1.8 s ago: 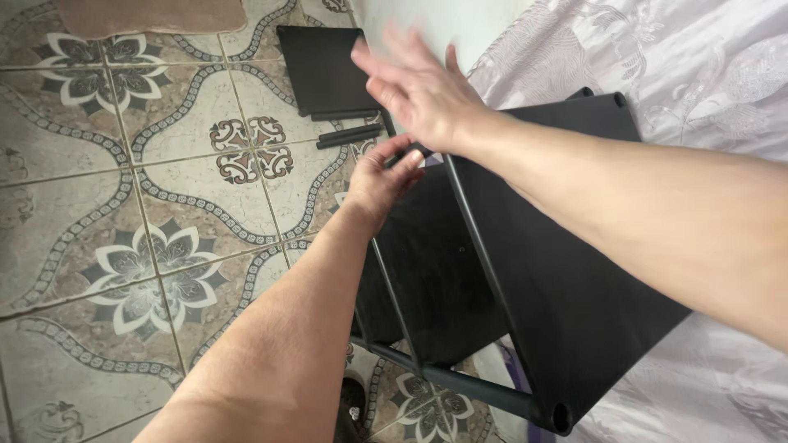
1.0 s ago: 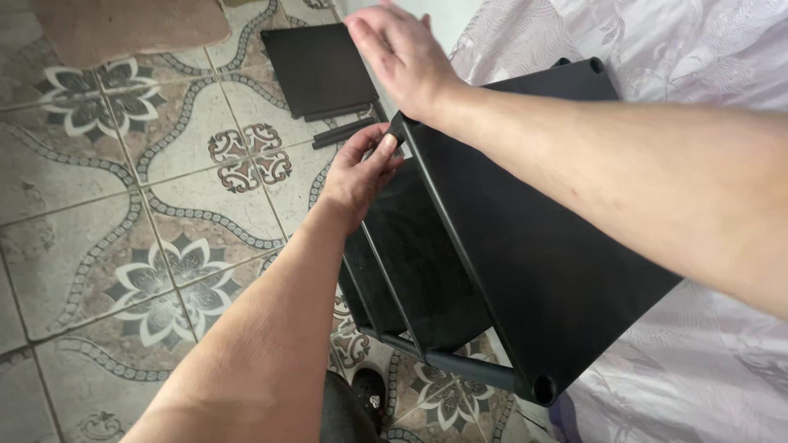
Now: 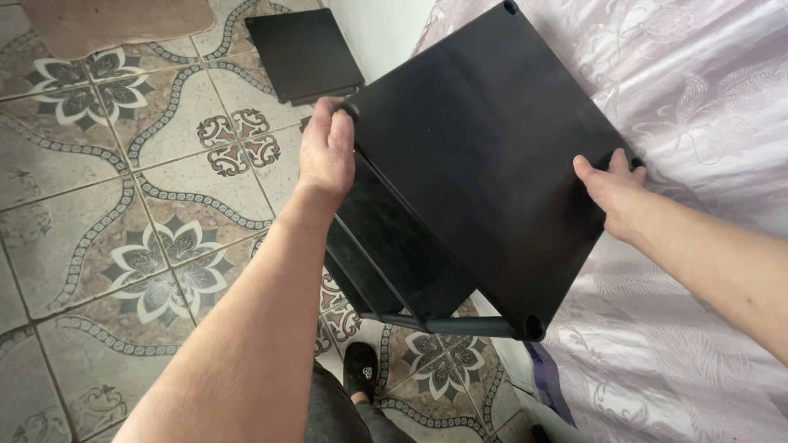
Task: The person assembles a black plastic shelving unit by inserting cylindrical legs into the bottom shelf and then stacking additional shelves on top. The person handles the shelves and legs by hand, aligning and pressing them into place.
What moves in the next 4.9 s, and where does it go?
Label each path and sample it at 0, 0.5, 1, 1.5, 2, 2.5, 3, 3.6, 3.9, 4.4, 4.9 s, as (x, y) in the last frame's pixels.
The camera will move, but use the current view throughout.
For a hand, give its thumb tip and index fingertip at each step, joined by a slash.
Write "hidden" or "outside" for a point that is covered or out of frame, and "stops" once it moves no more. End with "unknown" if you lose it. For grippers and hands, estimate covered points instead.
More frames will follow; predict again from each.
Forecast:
black plastic shelving unit: (474, 185) (492, 201) (473, 191) (475, 191) (480, 198) (480, 212) (482, 207) (489, 218) (486, 217) (486, 217) (486, 224)
left hand: (342, 114)/(347, 105) (354, 220)/(357, 207) (346, 299)/(355, 272) (479, 335)/(470, 309) (506, 361)/(489, 326) (366, 129)/(346, 129) (351, 139)/(344, 129) (338, 135)/(353, 118) (335, 139)/(349, 124) (331, 125)/(342, 123) (330, 121)/(339, 119)
right hand: (575, 157)/(624, 151) (574, 157)/(610, 128) (545, 131)/(568, 91) (512, 84)/(524, 44) (496, 134)/(509, 92) (498, 145)/(511, 105) (354, 138)/(347, 79) (346, 128)/(349, 99) (347, 137)/(347, 93) (350, 137)/(354, 92) (349, 141)/(349, 98)

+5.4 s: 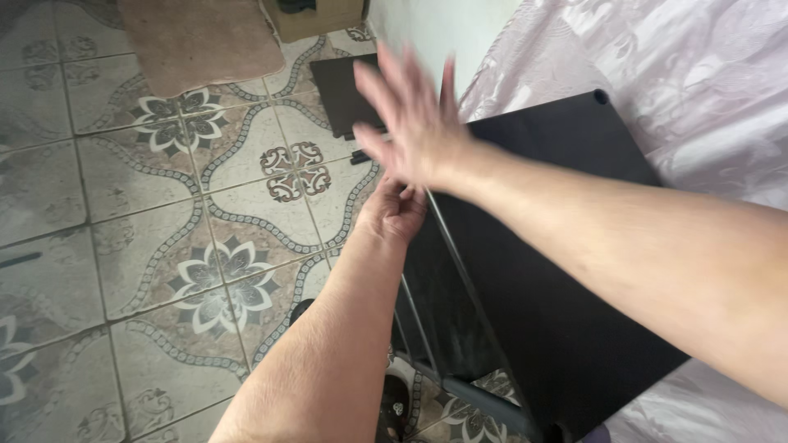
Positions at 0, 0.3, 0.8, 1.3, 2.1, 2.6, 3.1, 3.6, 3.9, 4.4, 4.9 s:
black plastic shelving unit: (536, 277) (531, 283) (529, 280) (525, 286) (533, 271) (512, 232) (531, 249) (499, 257) (501, 246) (509, 259) (536, 252)
left hand: (398, 164)/(406, 158) (398, 168)/(401, 160) (390, 172)/(396, 164) (389, 165)/(395, 161) (411, 140)/(410, 147) (368, 184)/(377, 166) (410, 325)/(402, 289) (406, 371)/(400, 321) (408, 370)/(389, 314) (409, 393)/(409, 324) (491, 386)/(467, 318)
right hand: (357, 143)/(362, 79) (357, 108)/(359, 59) (359, 68)/(357, 43) (346, 105)/(357, 95) (617, 300)/(683, 322) (593, 233)/(636, 211) (592, 210)/(602, 179) (554, 203)/(559, 162) (576, 201)/(587, 160) (593, 141)/(609, 137) (593, 169)/(612, 144)

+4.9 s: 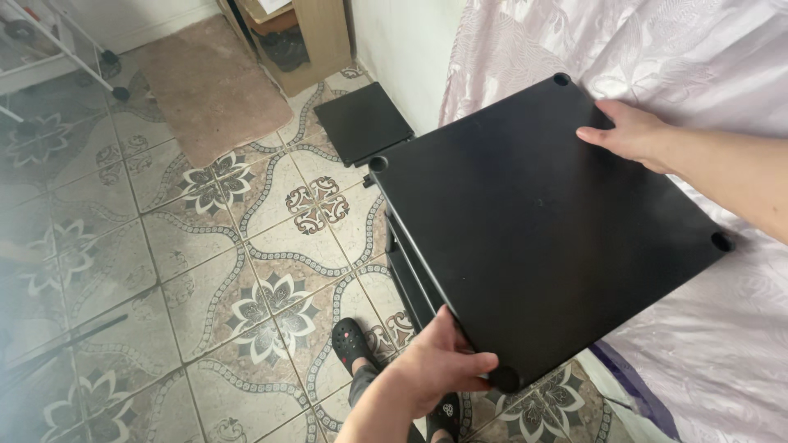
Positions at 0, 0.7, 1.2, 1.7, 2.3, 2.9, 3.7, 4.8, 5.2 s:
black plastic shelving unit: (529, 228) (547, 249) (524, 256) (518, 259) (528, 260) (532, 264) (539, 252) (513, 247) (513, 247)
left hand: (492, 360)/(469, 302) (394, 213)/(404, 208) (396, 203)/(417, 191) (400, 193)/(415, 186) (400, 191)/(414, 187) (404, 191)/(415, 189) (405, 204)/(408, 193) (425, 187)/(420, 176) (428, 179)/(421, 171)
right hand: (578, 133)/(596, 102) (407, 195)/(405, 165) (398, 211)/(409, 188) (399, 207)/(399, 183) (400, 199)/(397, 175) (404, 203)/(403, 188) (372, 108)/(387, 107) (364, 137)/(378, 133) (371, 127)/(395, 151)

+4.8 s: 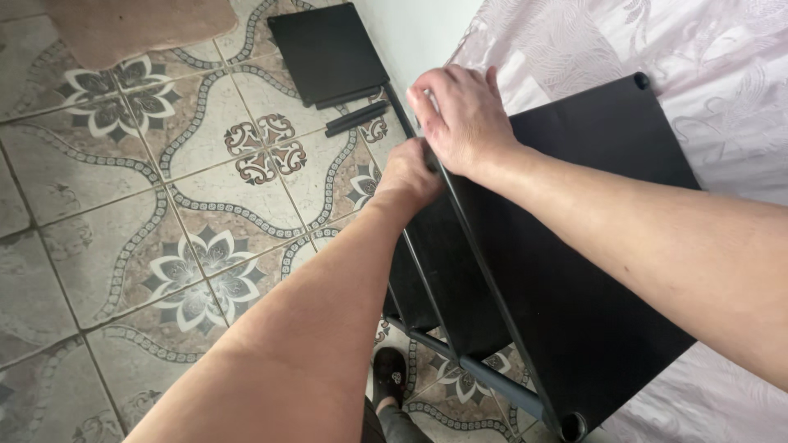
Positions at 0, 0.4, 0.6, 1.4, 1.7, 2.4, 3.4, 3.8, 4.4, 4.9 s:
black plastic shelving unit: (554, 265) (549, 263) (551, 266) (534, 262) (537, 261) (546, 247) (554, 240) (554, 239) (565, 245) (575, 253)
left hand: (448, 170)/(441, 153) (453, 160)/(442, 147) (459, 157)/(448, 150) (451, 159)/(443, 139) (448, 158)/(439, 152) (450, 155)/(441, 124) (428, 117)/(407, 102) (438, 125)/(414, 100) (435, 308)/(413, 285) (569, 421)/(543, 401)
right hand: (412, 91)/(422, 89) (418, 78)/(432, 118) (421, 52)/(436, 71) (409, 64)/(404, 48) (443, 20)/(439, 26) (416, 65)/(420, 65) (615, 226)/(634, 178) (650, 234)/(706, 195) (658, 177)/(684, 148) (659, 194)/(677, 184)

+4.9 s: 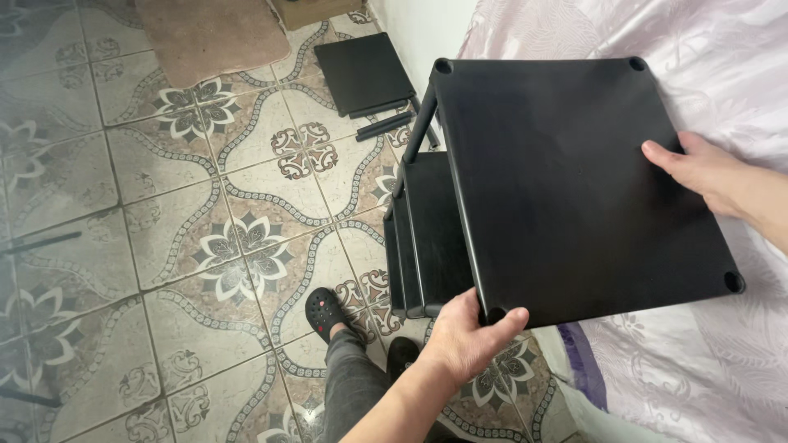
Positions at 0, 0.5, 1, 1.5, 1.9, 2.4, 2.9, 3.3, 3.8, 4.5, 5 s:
black plastic shelving unit: (554, 197) (538, 183) (540, 184) (547, 193) (551, 222) (547, 226) (525, 211) (504, 205) (506, 205) (435, 194) (435, 194)
left hand: (523, 313)/(510, 310) (569, 335)/(526, 308) (501, 237)/(503, 233) (498, 214)/(460, 193) (461, 119)/(468, 70) (461, 108)/(475, 70) (487, 151)/(511, 116) (487, 152)/(507, 121) (490, 146)/(506, 119) (310, 127)/(293, 101) (242, 136)/(234, 136)
right hand: (643, 148)/(671, 144) (617, 120)/(633, 95) (508, 233)/(492, 186) (509, 229)/(493, 184) (507, 231)/(526, 181) (524, 228)/(569, 205) (502, 249)/(517, 196) (539, 208)/(565, 150) (493, 232)/(504, 181) (477, 174)/(493, 133) (366, 89)/(372, 76)

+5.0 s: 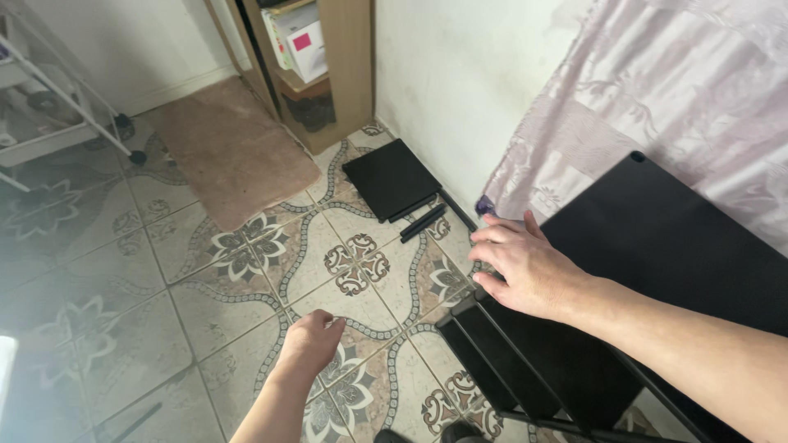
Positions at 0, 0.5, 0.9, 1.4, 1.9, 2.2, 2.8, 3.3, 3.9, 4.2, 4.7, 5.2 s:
black cylindrical leg: (424, 226) (424, 226) (424, 226) (424, 226) (424, 226) (424, 226) (435, 207) (442, 217) (388, 236) (372, 191) (482, 179) (783, 262)
left hand: (342, 320)/(328, 316) (357, 268)/(350, 266) (370, 228)/(363, 227) (378, 237)/(367, 223) (385, 255)/(370, 233) (385, 254)/(374, 234) (394, 255)/(383, 234) (394, 261)/(385, 242) (395, 239)/(382, 236) (381, 209)/(372, 212) (489, 232)/(469, 235) (724, 348)/(684, 342)
right hand: (478, 278)/(474, 259) (433, 245)/(436, 234) (432, 229)/(433, 217) (414, 228)/(410, 207) (420, 231)/(417, 218) (428, 238)/(421, 227) (431, 243)/(426, 233) (433, 240)/(427, 239) (374, 221)/(367, 188) (360, 174)/(364, 147) (486, 157)/(485, 144) outside

